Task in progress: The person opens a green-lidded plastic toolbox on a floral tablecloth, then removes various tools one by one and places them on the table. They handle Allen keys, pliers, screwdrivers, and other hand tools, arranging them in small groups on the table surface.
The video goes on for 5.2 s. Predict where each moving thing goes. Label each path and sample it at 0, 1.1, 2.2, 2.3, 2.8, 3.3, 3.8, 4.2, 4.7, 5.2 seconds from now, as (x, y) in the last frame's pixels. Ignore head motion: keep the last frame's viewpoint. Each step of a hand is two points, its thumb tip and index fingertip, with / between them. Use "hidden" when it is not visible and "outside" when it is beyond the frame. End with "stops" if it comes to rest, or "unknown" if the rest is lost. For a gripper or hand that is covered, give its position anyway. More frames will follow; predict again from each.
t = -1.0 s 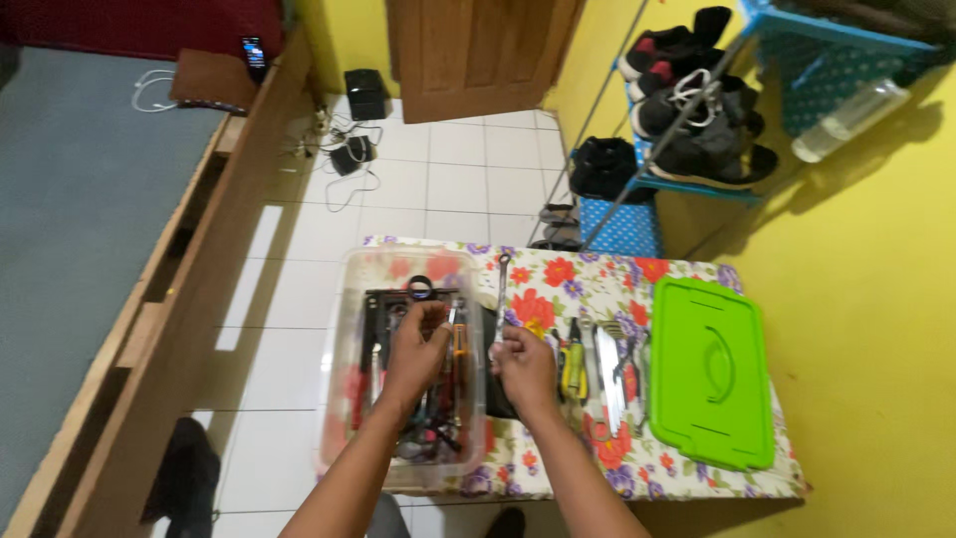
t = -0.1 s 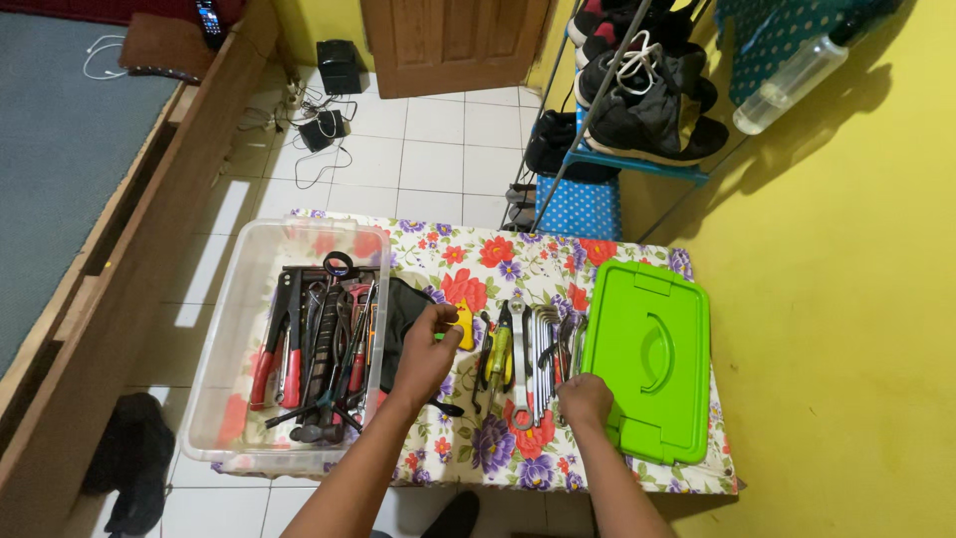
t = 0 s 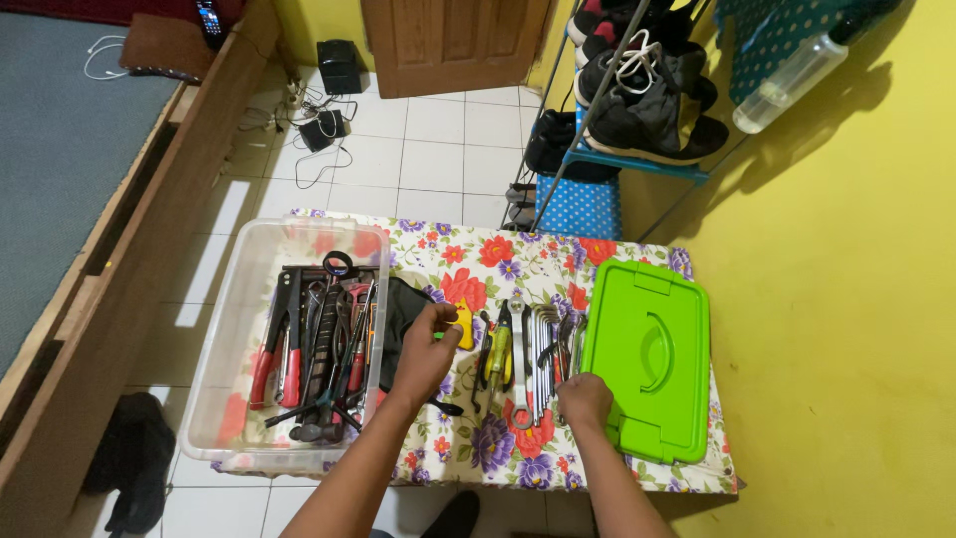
thin dark Allen key: hidden hidden (414, 288) (457, 302) (553, 340) (553, 342) hidden hidden hidden hidden
left hand: (457, 327)/(453, 312) (257, 300)/(257, 286) (330, 291)/(338, 280) (353, 295)/(358, 281) (430, 324)/(430, 314) (421, 333)/(418, 322) (345, 313)/(344, 301) (252, 306)/(253, 294) (252, 311)/(253, 295) (251, 315)/(251, 298)
right hand: (559, 382)/(564, 391) (347, 322)/(351, 323) (407, 319)/(418, 309) (451, 328)/(462, 316) (533, 373)/(542, 362) (537, 367)/(541, 357) (438, 313)/(441, 304) (344, 314)/(346, 308) (359, 348)/(373, 314) (357, 365)/(374, 344)

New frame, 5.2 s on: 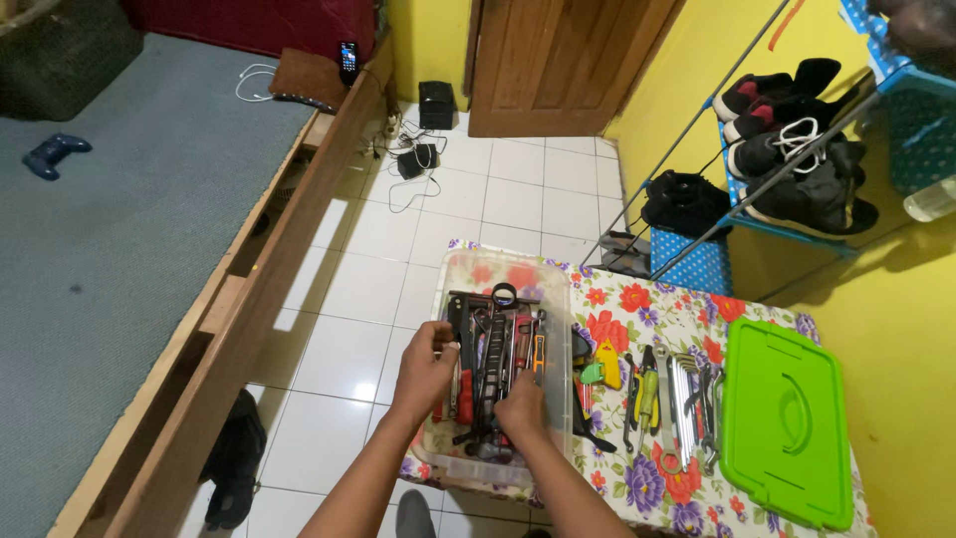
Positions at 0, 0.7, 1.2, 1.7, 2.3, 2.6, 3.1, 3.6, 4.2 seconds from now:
red-handled screwdriver: hidden hidden hidden (515, 372) (616, 379) (618, 397) (621, 403) stops
left hand: (453, 345)/(448, 328) (455, 352)/(452, 331) (457, 352)/(457, 334) (458, 352)/(457, 334) (487, 363)/(484, 345) (489, 368)/(487, 351) (484, 367)/(483, 350) (474, 342)/(472, 323) (461, 340)/(459, 322)
right hand: (507, 401)/(523, 382) (522, 393)/(531, 385) (522, 385)/(523, 387) (510, 383)/(525, 379) (605, 374)/(612, 376) (606, 422)/(617, 428) (612, 416)/(627, 421) (542, 349)/(542, 343) (505, 393)/(512, 394)

